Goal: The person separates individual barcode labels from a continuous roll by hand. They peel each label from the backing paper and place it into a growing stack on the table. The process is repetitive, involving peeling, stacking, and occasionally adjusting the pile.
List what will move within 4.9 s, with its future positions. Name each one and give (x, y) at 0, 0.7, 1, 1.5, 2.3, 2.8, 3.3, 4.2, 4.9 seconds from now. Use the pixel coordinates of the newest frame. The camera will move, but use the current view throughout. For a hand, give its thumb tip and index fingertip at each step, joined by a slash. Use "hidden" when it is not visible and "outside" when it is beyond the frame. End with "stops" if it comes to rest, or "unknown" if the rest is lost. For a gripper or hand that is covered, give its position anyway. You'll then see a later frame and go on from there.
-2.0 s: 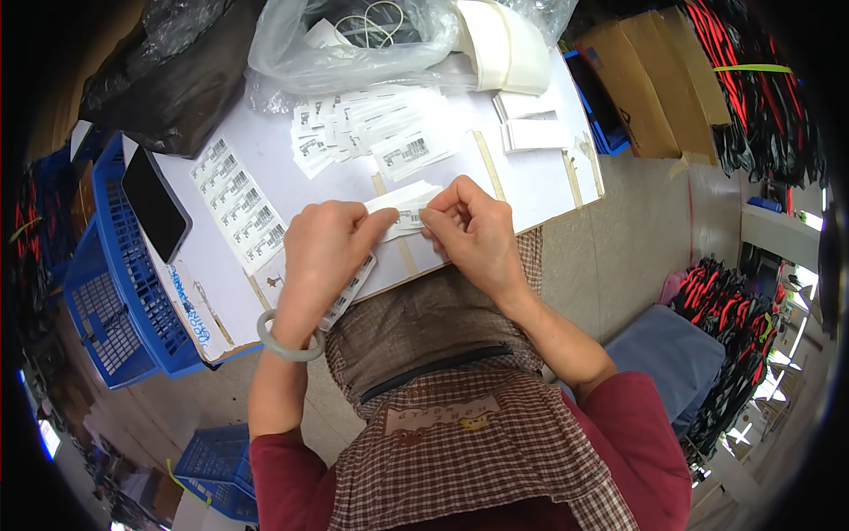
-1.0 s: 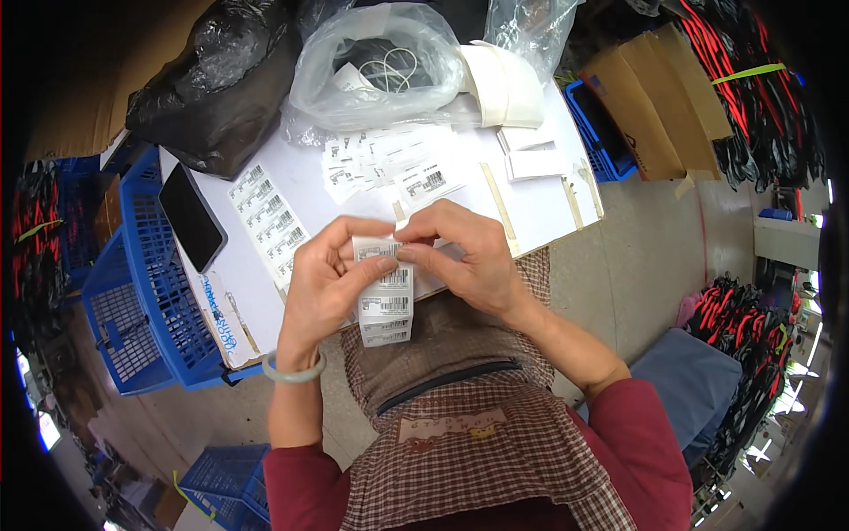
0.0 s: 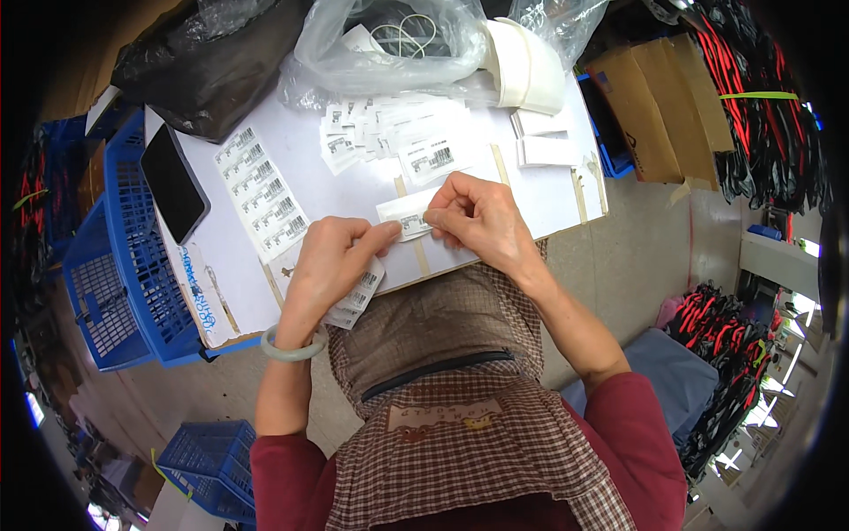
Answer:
barcode label backing strip: (356, 295) (369, 223) (361, 231) (366, 222) (380, 289) (380, 300) (377, 298) stops
white tag with barcode label: (414, 226) (422, 170) (430, 158) (431, 168) stops
white tag with barcode: hidden hidden hidden hidden hidden hidden (458, 135) (437, 130) (436, 138)
left hand: (391, 231)/(377, 253) (405, 172)/(380, 188) (412, 167)/(385, 195) (413, 161)/(386, 188) (414, 228)/(378, 248) (411, 231)/(383, 255) stops
right hand: (432, 214)/(437, 217) (441, 154)/(463, 146) (470, 171)/(489, 167) (443, 191)/(460, 189) (453, 211)/(467, 202) (491, 142)/(490, 125) (497, 145)/(509, 136) (477, 143)/(481, 133) (526, 239)/(545, 218)

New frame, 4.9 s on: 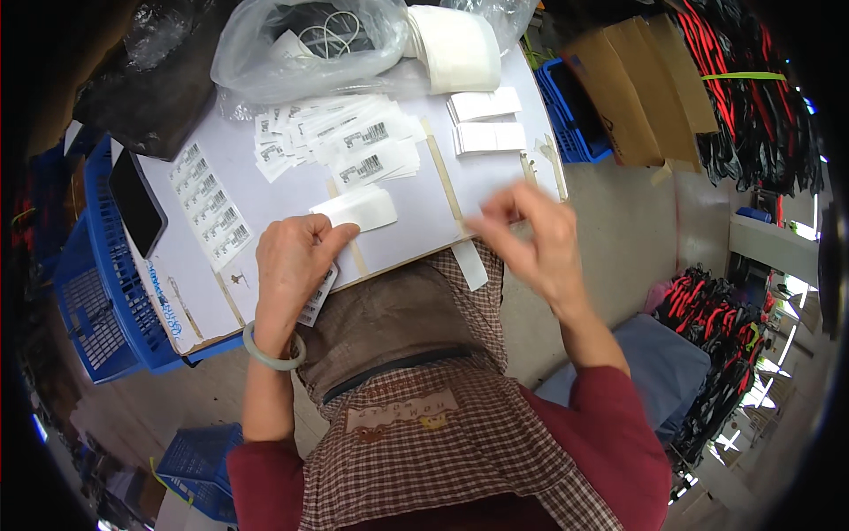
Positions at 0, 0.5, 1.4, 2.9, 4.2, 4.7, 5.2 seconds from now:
barcode label backing strip: (318, 295) (323, 291) hidden (347, 298) (295, 299) (320, 286) (328, 286)
blank white sticker: (470, 264) (453, 250) (350, 214) hidden hidden hidden hidden
blank white sticker: hidden hidden hidden hidden (409, 285) (349, 217) (349, 216)
white tag with barcode label: hidden hidden hidden (339, 265) (398, 175) (310, 129) (301, 137)
left hand: (350, 228)/(323, 256) (355, 222)/(331, 250) (358, 233)/(325, 259) (345, 268)/(342, 231) (297, 266)/(305, 267) (328, 236)/(321, 249) (335, 231)/(318, 248)
right hand: (471, 232)/(491, 209) (460, 267)/(460, 258) (373, 202)/(375, 191) (355, 270)/(353, 249) (407, 261)/(385, 205) (371, 209)/(329, 143) (368, 202)/(319, 144)

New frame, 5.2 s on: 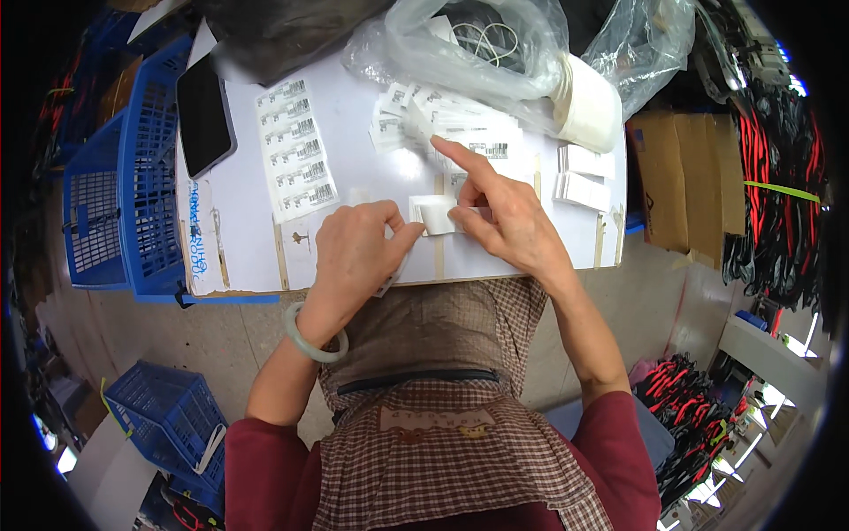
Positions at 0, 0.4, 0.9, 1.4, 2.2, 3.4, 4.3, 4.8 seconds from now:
barcode label backing strip: (390, 277) (388, 278) (388, 279) (382, 276) (386, 276) (358, 292) (381, 275) (390, 272)
white tag with barcode label: (419, 125) (417, 123) (480, 177) (444, 220) (451, 212) (478, 186) (478, 186) hidden
white tag with barcode label: hidden hidden hidden hidden hidden (517, 232) (438, 219) (436, 219)
left hand: (416, 227)/(391, 237) (414, 227)/(391, 239) (422, 219)/(393, 232) (418, 219)/(391, 238) (434, 211)/(400, 231) (380, 265)/(379, 267) (409, 225)/(388, 242) (424, 214)/(392, 234)
right hand: (463, 212)/(442, 140) (463, 215)/(437, 139) (482, 216)/(479, 175) (465, 213)/(473, 216) (479, 200)/(488, 203) (535, 234)/(536, 232) (457, 212)/(467, 215) (458, 206)/(467, 201)

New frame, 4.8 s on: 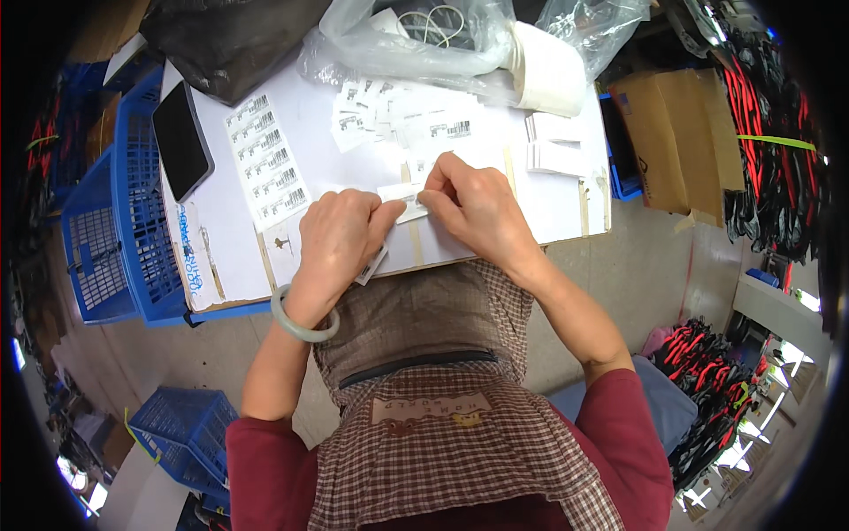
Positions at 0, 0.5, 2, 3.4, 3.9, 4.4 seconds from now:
barcode label backing strip: (373, 264) (378, 194) (369, 253) (339, 195) (363, 233) (363, 275)
white tag with barcode label: (411, 206) (439, 157) (435, 150) hidden hidden hidden
white tag with barcode label: hidden hidden (418, 207) (431, 144) (446, 144) (446, 144)
white tag with barcode label: hidden hidden hidden (339, 200) (371, 232) (452, 189)
left hand: (399, 203)/(372, 226) (420, 159)/(392, 171) (392, 226)/(379, 244) (336, 146)/(351, 160) (361, 207)/(368, 175) (378, 267)/(375, 264)
right hand: (430, 190)/(439, 184) (457, 159)/(483, 152) (440, 201)/(449, 202) (436, 152)/(462, 147) (392, 229)/(401, 207) (462, 210)/(466, 204)

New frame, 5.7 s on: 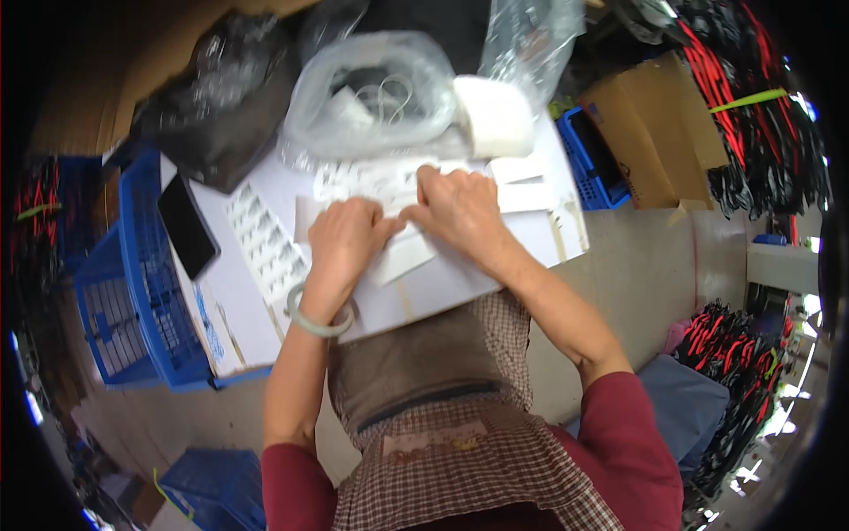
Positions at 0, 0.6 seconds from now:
barcode label backing strip: (308, 219) (519, 84)
white tag with barcode label: (402, 226) (417, 215)
left hand: (392, 221)/(369, 236) (349, 258)/(319, 215)
right hand: (412, 208)/(434, 198) (542, 101)/(544, 96)

